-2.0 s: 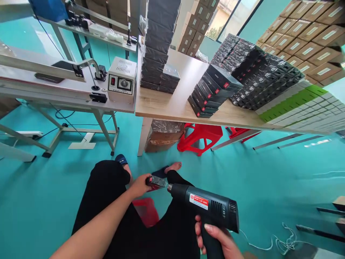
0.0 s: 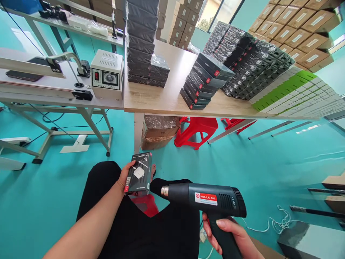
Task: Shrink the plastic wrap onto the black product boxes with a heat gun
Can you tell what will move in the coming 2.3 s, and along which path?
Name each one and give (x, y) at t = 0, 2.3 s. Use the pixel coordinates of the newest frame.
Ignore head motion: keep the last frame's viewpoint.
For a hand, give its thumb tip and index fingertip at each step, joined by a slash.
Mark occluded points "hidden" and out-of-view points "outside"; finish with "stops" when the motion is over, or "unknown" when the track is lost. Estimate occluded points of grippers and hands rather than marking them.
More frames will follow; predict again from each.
black heat gun: (209, 200) (178, 165)
right hand: (215, 219)/(203, 216) (178, 181)/(174, 179)

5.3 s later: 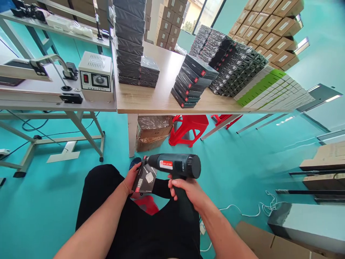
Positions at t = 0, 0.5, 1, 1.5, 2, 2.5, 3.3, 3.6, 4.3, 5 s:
black heat gun: (175, 166) (175, 162) (178, 185) (181, 176) (174, 194) (168, 195) (175, 161) (187, 161) (180, 180) (175, 174)
plastic-wrapped black product box: hidden hidden (144, 174) (143, 172) (140, 169) (144, 174) (143, 176) (144, 175) (137, 168) (135, 166)
right hand: (175, 183)/(170, 180) (176, 178)/(171, 176) (184, 198)/(179, 195) (183, 196)/(177, 194) (180, 210)/(174, 207) (173, 214)/(170, 215) (174, 176)/(169, 174) (183, 171)/(180, 170) (180, 194)/(174, 192) (176, 188)/(171, 186)

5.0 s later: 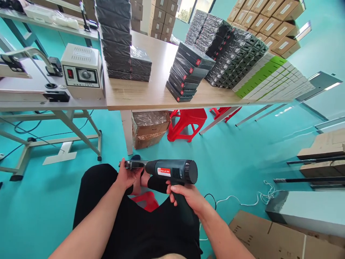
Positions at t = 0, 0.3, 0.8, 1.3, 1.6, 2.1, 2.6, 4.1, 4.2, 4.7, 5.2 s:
black heat gun: (172, 172) (165, 173) (163, 175) (179, 170) (185, 172) (185, 184) (179, 187) (177, 166) (172, 184) (177, 187) (186, 183)
plastic-wrapped black product box: (133, 165) (129, 165) (131, 165) (138, 164) (138, 163) (135, 165) (136, 167) (141, 176) (141, 173) (138, 169) (139, 171)
left hand: (126, 159)/(135, 162) (129, 159)/(135, 163) (133, 160)/(139, 164) (128, 159)/(137, 161) (133, 162)/(137, 159) (131, 168)/(132, 163) (132, 166)/(136, 162) (138, 169)/(140, 168) (137, 167)/(142, 165) (133, 165)/(137, 161) unknown
right hand: (174, 186)/(170, 183) (168, 190)/(163, 186) (162, 191)/(157, 188) (178, 182)/(173, 179) (185, 183)/(179, 181) (188, 199)/(181, 195) (181, 205)/(174, 200) (179, 181)/(173, 179) (179, 203)/(172, 200) (180, 207)/(174, 204) (191, 195)/(184, 192)

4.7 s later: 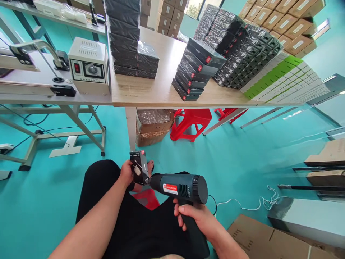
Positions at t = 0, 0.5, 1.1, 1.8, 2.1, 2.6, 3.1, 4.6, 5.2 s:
black heat gun: (179, 188) (188, 184) (188, 168) (168, 177) (162, 182) (169, 164) (174, 185) (171, 178) (168, 173)
plastic-wrapped black product box: (140, 167) (140, 168) (141, 171) (140, 167) (141, 166) (140, 174) (142, 168) (130, 162) (130, 162)
right hand: (182, 208)/(175, 204) (193, 197)/(185, 193) (190, 178)/(184, 175) (174, 194)/(167, 190) (168, 198)/(164, 196) (170, 184)/(166, 183) (182, 200)/(175, 197) (174, 192)/(168, 188) (168, 188)/(164, 184)

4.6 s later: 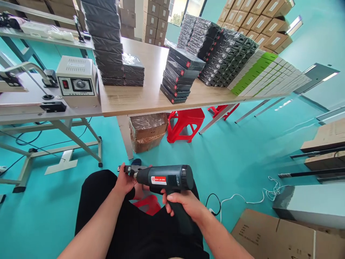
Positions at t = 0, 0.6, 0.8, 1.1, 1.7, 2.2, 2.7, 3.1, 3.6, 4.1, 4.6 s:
black heat gun: (167, 180) (164, 176) (166, 178) (175, 172) (182, 175) (181, 186) (178, 185) (184, 182) (186, 174) (175, 195) (183, 186)
plastic-wrapped black product box: (128, 170) (128, 169) (131, 170) (136, 169) (134, 169) (132, 169) (133, 170) (141, 181) (142, 185) (141, 184) (143, 173)
left hand: (127, 164)/(134, 167) (127, 164)/(133, 167) (127, 164)/(132, 167) (126, 165)/(133, 165) (129, 170)/(132, 164) (129, 173)/(131, 164) (129, 171)/(132, 165) (138, 175)/(142, 172) (140, 178)/(142, 176) (140, 178)/(143, 176) (138, 177)/(138, 169)
right hand: (171, 193)/(166, 190) (165, 190)/(161, 187) (163, 193)/(160, 189) (172, 186)/(168, 184) (181, 188)/(176, 185) (184, 201)/(177, 198) (182, 203)/(176, 198) (185, 196)/(178, 192) (187, 188)/(180, 184) (182, 211)/(176, 208) (189, 205)/(182, 202)

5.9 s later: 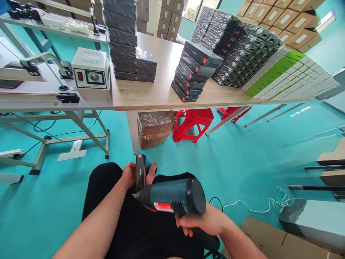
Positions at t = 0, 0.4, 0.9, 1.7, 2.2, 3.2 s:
black heat gun: (172, 198) (186, 189) (200, 175) (190, 170) (176, 173) (178, 171)
plastic-wrapped black product box: (140, 173) (137, 168) (143, 167) (153, 167) (145, 168) (149, 168)
right hand: (181, 221)/(176, 220) (190, 208)/(183, 203) (201, 188)/(194, 185) (190, 183)/(185, 181) (179, 188)/(175, 185) (173, 188)/(170, 185)

